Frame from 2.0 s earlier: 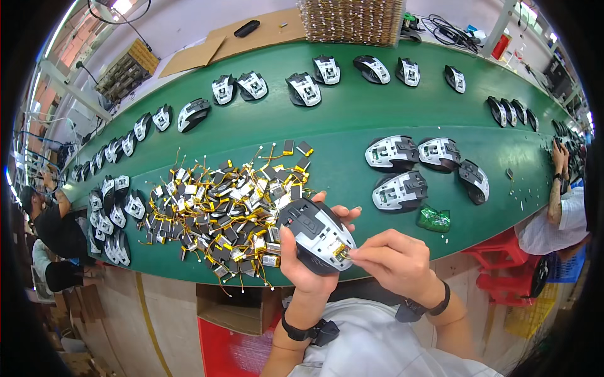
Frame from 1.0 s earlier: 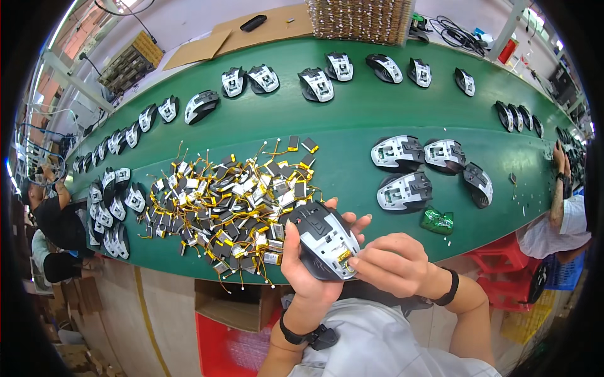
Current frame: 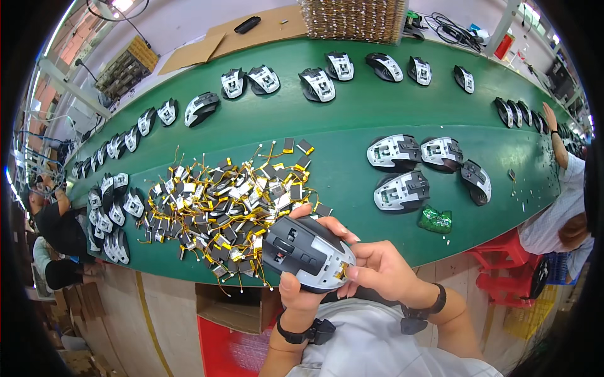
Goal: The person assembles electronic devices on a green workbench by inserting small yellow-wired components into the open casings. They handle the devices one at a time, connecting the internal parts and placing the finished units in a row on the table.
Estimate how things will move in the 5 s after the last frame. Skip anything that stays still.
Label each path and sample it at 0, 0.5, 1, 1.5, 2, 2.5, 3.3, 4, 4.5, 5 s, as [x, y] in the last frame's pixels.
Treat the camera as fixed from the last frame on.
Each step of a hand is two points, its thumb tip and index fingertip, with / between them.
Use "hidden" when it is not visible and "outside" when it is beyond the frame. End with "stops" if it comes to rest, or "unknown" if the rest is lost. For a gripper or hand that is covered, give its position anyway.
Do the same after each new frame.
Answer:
black and silver mouse casing: [309, 254] [308, 247] [307, 237] [311, 237] [308, 238] [313, 236] [314, 232] [402, 163] [470, 104] [480, 107]
black and silver mouse casing: [463, 79] [463, 79] [463, 79] [463, 79] [463, 79] [463, 79] [463, 79] [463, 79] [463, 79] [536, 43]
small yellow-wired battery: [341, 270] [340, 266] [334, 251] [337, 249] [331, 247] [336, 249] [338, 247] hidden hidden hidden
left hand: [282, 277]/[309, 204] [273, 261]/[309, 200] [270, 239]/[308, 195] [277, 229]/[314, 201] [268, 230]/[306, 201] [271, 228]/[311, 196] [276, 225]/[316, 196] [325, 228]/[338, 188] [300, 229]/[305, 208] [315, 217]/[318, 193]
right hand: [345, 270]/[334, 271] [347, 268]/[336, 259] [346, 261]/[349, 255] [348, 263]/[342, 252] [347, 275]/[336, 256] [359, 275]/[341, 259] [358, 272]/[344, 261] [413, 183]/[399, 180] [474, 109]/[483, 119] [471, 72]/[475, 64]

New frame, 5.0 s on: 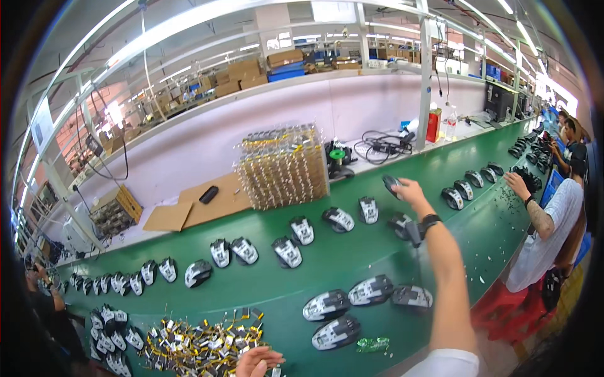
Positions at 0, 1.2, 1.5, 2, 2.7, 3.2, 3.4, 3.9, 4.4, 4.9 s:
black and silver mouse casing: [393, 187] outside outside outside outside outside outside outside outside outside
left hand: [264, 364]/[265, 348] outside/[241, 366] outside/[233, 357] [219, 374]/[249, 357] [229, 374]/[258, 362] [223, 375]/[250, 361] [221, 373]/[251, 357] outside/[251, 356] outside/[236, 358] outside/[233, 358]
right hand: [388, 194]/[392, 182] [229, 320]/[233, 316] [252, 352]/[260, 352] outside outside outside outside outside/[283, 365] outside outside

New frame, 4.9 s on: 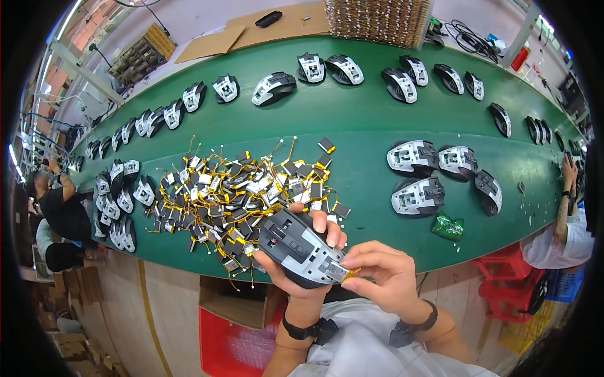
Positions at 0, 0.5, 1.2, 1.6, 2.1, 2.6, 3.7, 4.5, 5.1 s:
black and silver mouse casing: [300, 249] [317, 248] [335, 240] [332, 242] [326, 240] [320, 242] [372, 221] [489, 120] [489, 120]
black and silver mouse casing: [474, 86] [474, 86] [474, 86] [474, 86] [474, 86] [474, 86] [474, 86] [481, 89] [330, 215]
small yellow-wired battery: [338, 273] [343, 269] [355, 260] [351, 259] [345, 258] [343, 265] [395, 238] hidden hidden
left hand: [244, 256]/[295, 203] [258, 246]/[315, 203] [284, 228]/[344, 203] [282, 228]/[337, 203] [276, 227]/[326, 203] [262, 242]/[320, 201] [329, 238]/[351, 183] [327, 218]/[327, 194] [332, 245]/[329, 196]
right hand: [344, 282]/[345, 262] [341, 282]/[353, 269] [358, 265]/[367, 256] [357, 270]/[360, 259] [362, 280]/[350, 265] [363, 277]/[360, 258] [401, 240]/[387, 229] [476, 90]/[485, 89] [372, 252]/[359, 213]

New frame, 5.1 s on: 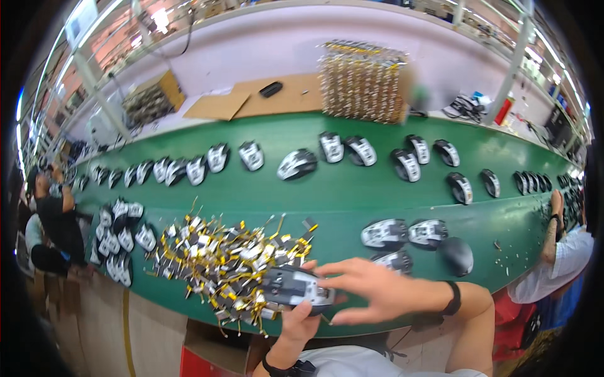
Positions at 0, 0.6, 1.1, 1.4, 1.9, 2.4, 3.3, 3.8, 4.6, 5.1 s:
black and silver mouse casing: [296, 287] [263, 328] [264, 321] [259, 315] [285, 313] [290, 310] [300, 303] [304, 300] [295, 303] [301, 307]
small yellow-wired battery: hidden hidden hidden [286, 231] hidden hidden hidden hidden [322, 323] [325, 328]
left hand: [306, 305]/[307, 266] [278, 349]/[266, 294] [275, 339]/[264, 289] [268, 335]/[257, 283] [280, 328]/[292, 277] [277, 315]/[300, 276] [297, 304]/[312, 277] [300, 296]/[312, 273] [306, 323]/[299, 268] [313, 330]/[306, 270]
right hand: [336, 311]/[326, 283] [293, 218]/[299, 216] [285, 214]/[286, 210] [299, 217]/[302, 208] [322, 305]/[325, 298] [336, 301]/[333, 298] [340, 329]/[332, 319] [341, 329]/[328, 315] [322, 321]/[319, 324] [326, 326]/[324, 329]

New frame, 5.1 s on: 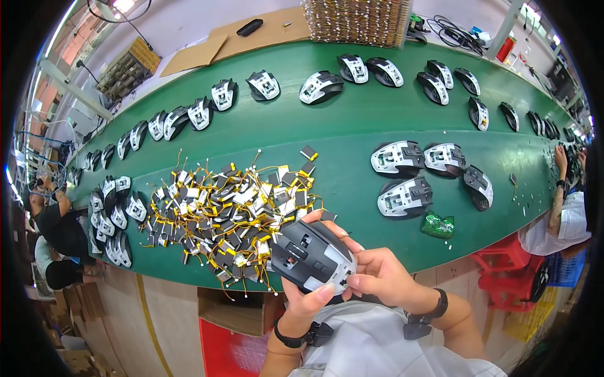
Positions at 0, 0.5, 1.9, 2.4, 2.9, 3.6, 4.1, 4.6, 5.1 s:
black and silver mouse casing: [312, 257] [331, 250] [497, 116] stops
black and silver mouse casing: [467, 81] [467, 81] [350, 197] [269, 283] [245, 278] [288, 244] [292, 246] [300, 245] [304, 251]
small yellow-wired battery: [344, 280] [353, 266] hidden hidden hidden hidden hidden hidden hidden
left hand: [330, 287]/[314, 209] [339, 271]/[316, 203] [330, 231]/[330, 191] [252, 291]/[270, 238] [234, 287]/[262, 238] [267, 245]/[294, 216] [273, 252]/[302, 216] [280, 253]/[307, 218] [292, 260]/[310, 230]
right hand: [345, 277]/[343, 281] [356, 282]/[352, 248] [362, 230]/[348, 177] [273, 149]/[282, 146] [264, 122]/[267, 127] [349, 255]/[335, 240] [355, 256]/[356, 245] [359, 265]/[354, 257] [357, 277]/[349, 263]

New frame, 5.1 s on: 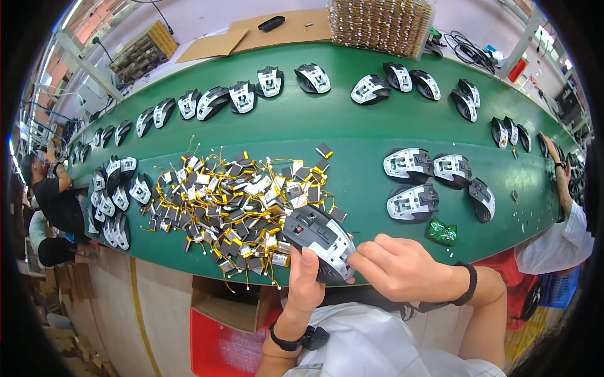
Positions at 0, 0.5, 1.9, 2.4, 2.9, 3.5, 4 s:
black and silver mouse casing: [319, 242] [326, 241] [319, 227] [330, 225] [318, 234] [323, 235] [329, 227]
small yellow-wired battery: hidden hidden [386, 258] [368, 245] [356, 249] [356, 248] [352, 250]
left hand: [303, 252]/[321, 225] [297, 236]/[335, 226] [298, 236]/[324, 209] [307, 229]/[327, 204] [298, 262]/[315, 208] [314, 267]/[308, 206] [297, 230]/[337, 205]
right hand: [364, 273]/[359, 259] [360, 280]/[363, 269] [377, 262]/[372, 253] [372, 251]/[372, 237] [364, 247]/[362, 239] [369, 241]/[378, 244] [355, 264]/[362, 250]

